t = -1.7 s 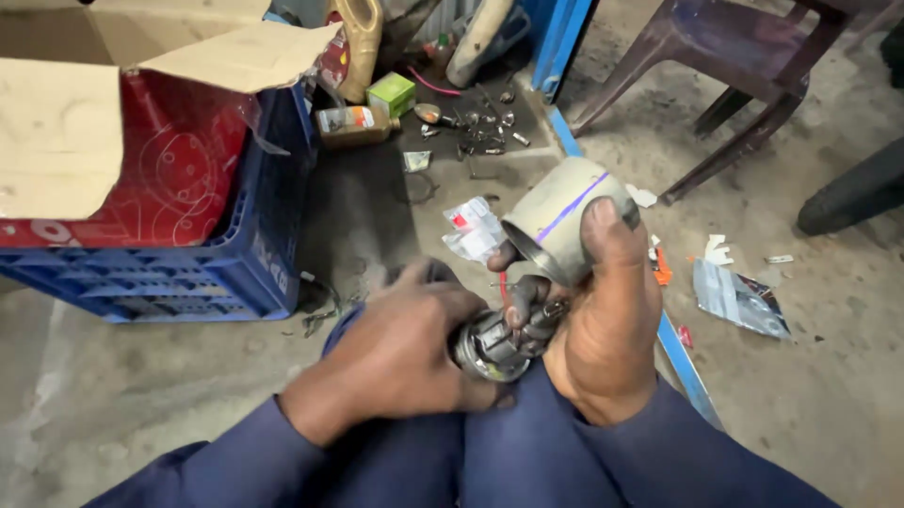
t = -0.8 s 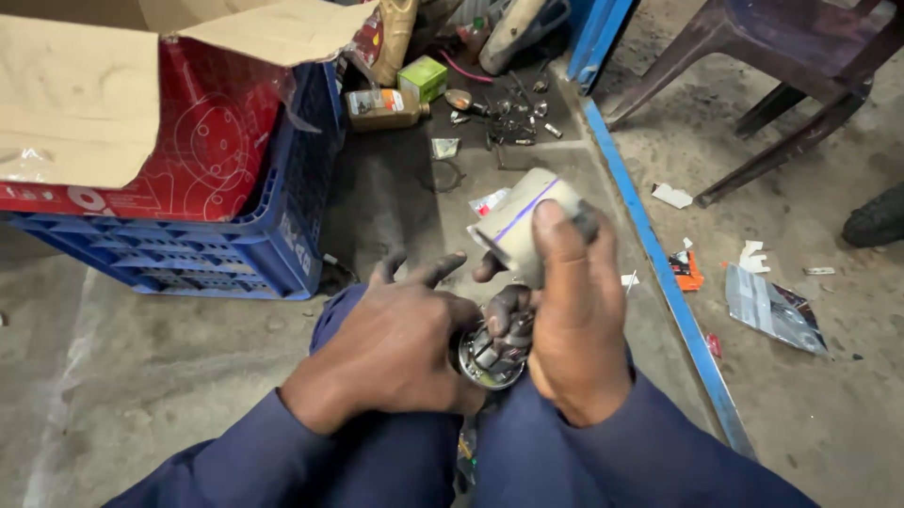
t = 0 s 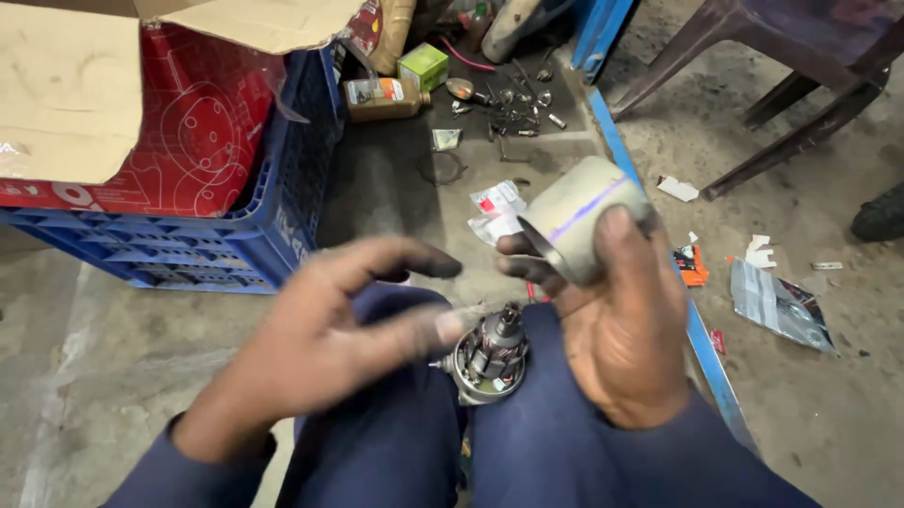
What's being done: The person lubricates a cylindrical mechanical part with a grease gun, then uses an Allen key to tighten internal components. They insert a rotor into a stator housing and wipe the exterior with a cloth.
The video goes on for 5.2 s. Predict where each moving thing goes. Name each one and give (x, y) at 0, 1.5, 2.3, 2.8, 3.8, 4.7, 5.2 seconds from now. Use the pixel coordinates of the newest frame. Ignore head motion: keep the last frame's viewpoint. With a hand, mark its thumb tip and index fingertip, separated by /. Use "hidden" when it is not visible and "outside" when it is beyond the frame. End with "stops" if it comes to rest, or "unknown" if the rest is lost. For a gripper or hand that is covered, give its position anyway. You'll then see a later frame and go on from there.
grey cylindrical stator housing with blue line: (582, 220) (510, 322) (492, 305) (491, 310) (491, 310) (479, 337) (471, 344)
metal rotor with splined shaft and end cap: (492, 356) (492, 356) (485, 305) (486, 307) (490, 299) (484, 319) (477, 328)
left hand: (456, 350)/(451, 272) (508, 262)/(475, 249) (482, 261)/(482, 238) (499, 279)/(471, 248) (475, 372)/(473, 256) (439, 397)/(464, 279) (396, 361)/(457, 275)
right hand: (629, 215)/(583, 183) (489, 382)/(515, 250) (460, 353)/(489, 250) (462, 358)/(482, 262) (438, 360)/(475, 256) (455, 371)/(465, 297) (465, 386)/(450, 284)

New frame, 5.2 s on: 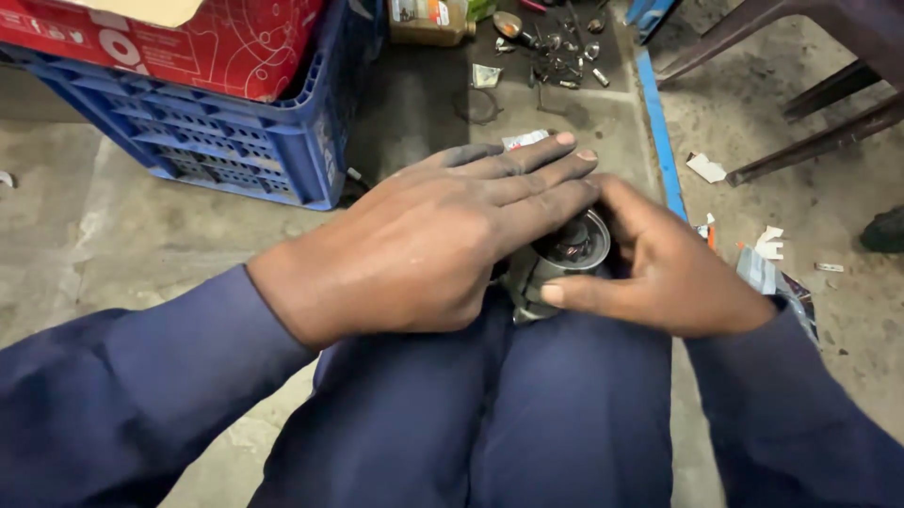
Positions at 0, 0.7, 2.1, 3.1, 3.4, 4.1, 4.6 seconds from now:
grey cylindrical stator housing with blue line: (562, 257) (560, 259) (560, 263) (556, 265) (563, 272) (626, 298) (632, 275)
metal rotor with splined shaft and end cap: (571, 243) (569, 248) (563, 251) (559, 237) (566, 247) (644, 250) (648, 219)
left hand: (492, 259)/(589, 173) (561, 228)/(574, 194) (558, 222)/(573, 206) (486, 224)/(566, 154) (481, 277)/(499, 181) (579, 273)/(589, 196) (653, 243)/(672, 196)
right hand: (553, 296)/(546, 195) (547, 311)/(546, 209) (545, 312)/(542, 228) (524, 334)/(581, 185) (535, 329)/(593, 192) (588, 393)/(654, 188) (592, 373)/(658, 174)

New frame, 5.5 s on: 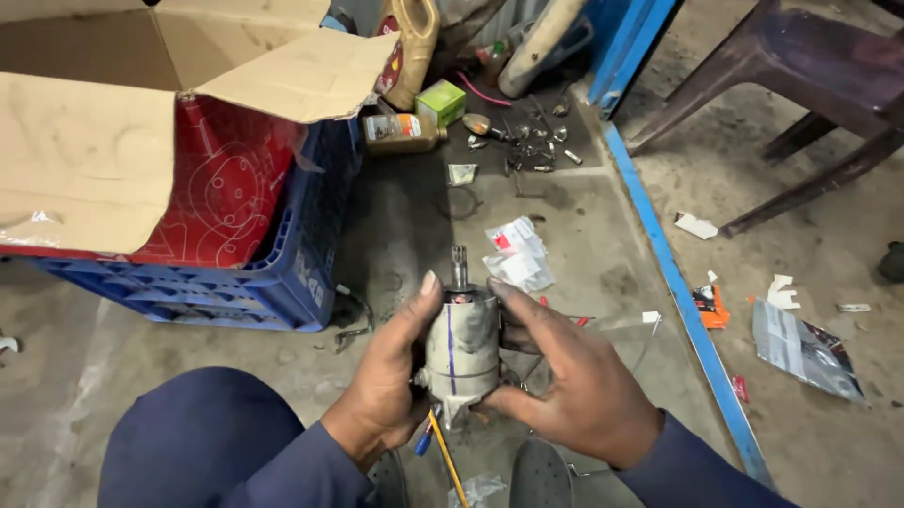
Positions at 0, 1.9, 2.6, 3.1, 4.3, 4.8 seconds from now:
grey cylindrical stator housing with blue line: (462, 344) hidden (501, 406) (485, 379) (495, 386) (485, 373)
metal rotor with splined shaft and end cap: (460, 294) hidden (509, 372) (493, 343) (506, 357) (494, 339)
small plastic grease sachet: (462, 174) (488, 274) (560, 353) (547, 349) (540, 331) (550, 339)
right hand: (485, 403)/(500, 280) (522, 284)/(522, 274) (572, 347)/(559, 338) (563, 343)/(549, 341) (567, 333)/(554, 304) (575, 324)/(568, 321)

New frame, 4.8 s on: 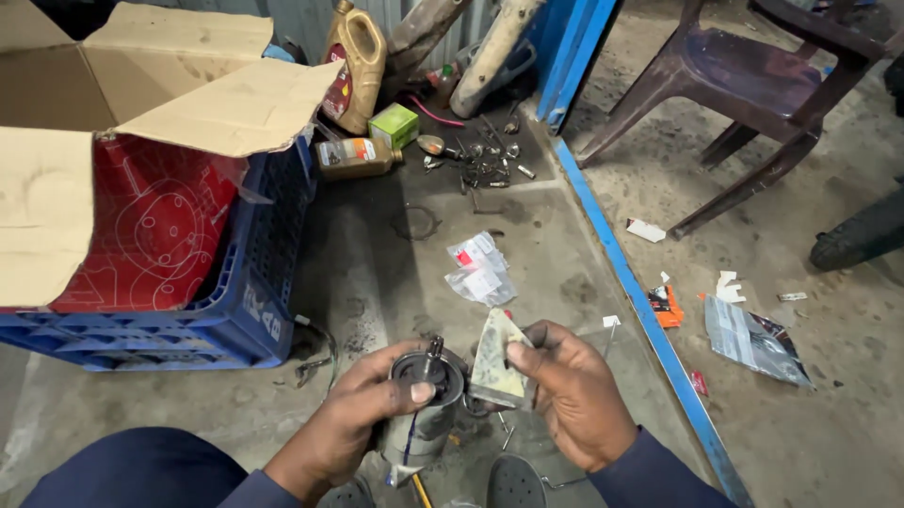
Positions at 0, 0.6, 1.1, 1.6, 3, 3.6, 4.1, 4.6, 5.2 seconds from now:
grey cylindrical stator housing with blue line: (421, 412) (428, 423) (423, 424) (427, 422) (433, 422) (434, 408) (438, 405) (446, 396) (449, 401)
metal rotor with splined shaft and end cap: (429, 374) (435, 384) (429, 382) (436, 384) (438, 382) (443, 357) (450, 364) (460, 373) (462, 381)
small plastic grease sachet: (501, 363) (491, 360) (468, 344) (499, 343) (504, 337) (503, 347) (507, 354) (487, 363) (477, 364)
left hand: (419, 391)/(449, 366) (424, 403)/(470, 372) (414, 405)/(467, 365) (420, 404)/(469, 371) (417, 395)/(467, 378) (414, 356)/(454, 353) (452, 397)/(457, 356) (472, 414)/(467, 362) (477, 418)/(471, 373)
right hand: (518, 349)/(511, 345) (501, 363)/(491, 333) (488, 363)/(485, 342) (507, 352)/(503, 342) (509, 340)/(500, 333) (511, 345)/(494, 335) (510, 349)/(496, 345) (498, 364)/(490, 362) (488, 377)/(489, 356)

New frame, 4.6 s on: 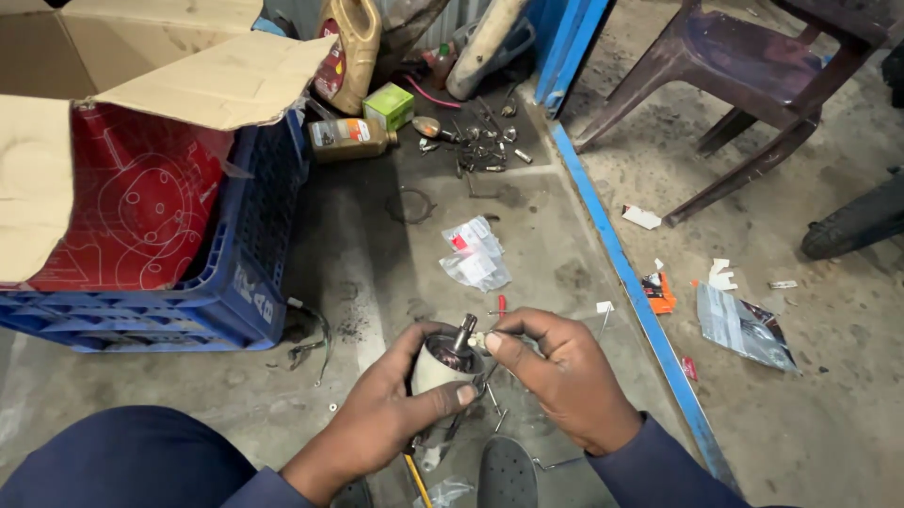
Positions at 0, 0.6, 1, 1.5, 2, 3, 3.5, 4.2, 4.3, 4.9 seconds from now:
grey cylindrical stator housing with blue line: (442, 375) (445, 380) (444, 379) (444, 381) (445, 382) (445, 384) (444, 385) (449, 413) (446, 413) (446, 388)
small plastic grease sachet: (483, 343) (474, 343) (471, 342) (493, 351) (509, 366) (472, 350) (474, 350) (516, 363) (518, 358) (520, 322)
left hand: (468, 393)/(463, 342) (473, 397)/(467, 353) (473, 399)/(468, 356) (474, 399)/(465, 356) (473, 400)/(467, 356) (472, 399)/(468, 352) (470, 401)/(469, 351) (445, 393)/(475, 364) (449, 390)/(471, 362) (430, 355)/(466, 359)
right hand: (495, 343)/(486, 342) (486, 356)/(486, 335) (488, 357)/(485, 334) (491, 359)/(497, 340) (484, 368)/(492, 353) (485, 363)/(483, 340) (487, 368)/(488, 343) (506, 345)/(498, 328) (515, 337)/(501, 325) (534, 322)/(515, 311)

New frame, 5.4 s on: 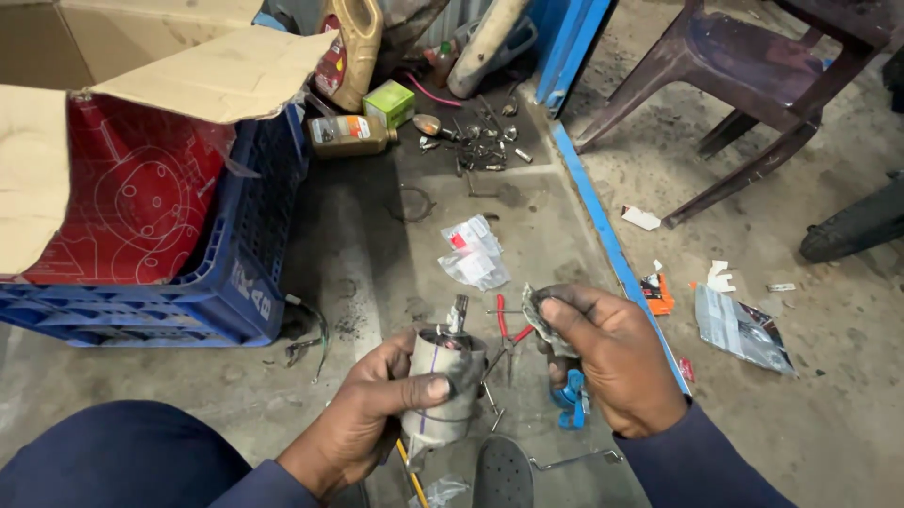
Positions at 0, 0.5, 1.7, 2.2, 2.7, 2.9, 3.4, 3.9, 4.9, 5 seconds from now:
grey cylindrical stator housing with blue line: (442, 384) (435, 379) (441, 380) (445, 395) (442, 393) (449, 408) (439, 410) (435, 407) (444, 410) (445, 410)
metal rotor with splined shaft and end cap: (452, 336) (441, 328) (446, 335) (450, 347) (446, 347) (456, 362) (453, 361) (451, 360) (461, 356) (462, 356)
small plastic grease sachet: (544, 322) (528, 313) (534, 317) (511, 327) (486, 321) (500, 326) (521, 308) (513, 318) (523, 345) (523, 345)
left hand: (443, 381)/(459, 343) (433, 371)/(443, 325) (432, 371)/(448, 324) (419, 384)/(457, 333) (416, 384)/(458, 333) (420, 395)/(466, 343) (423, 380)/(461, 346) (430, 377)/(455, 345) (422, 351)/(476, 359) (423, 353)/(477, 357)
right hand: (550, 309)/(533, 307) (544, 319)/(520, 288) (545, 311)/(537, 296) (527, 322)/(516, 306) (498, 357)/(498, 314) (500, 346)/(501, 317) (527, 322)/(508, 316) (534, 320)/(523, 329) (504, 350)/(504, 334) (502, 350)/(501, 335)

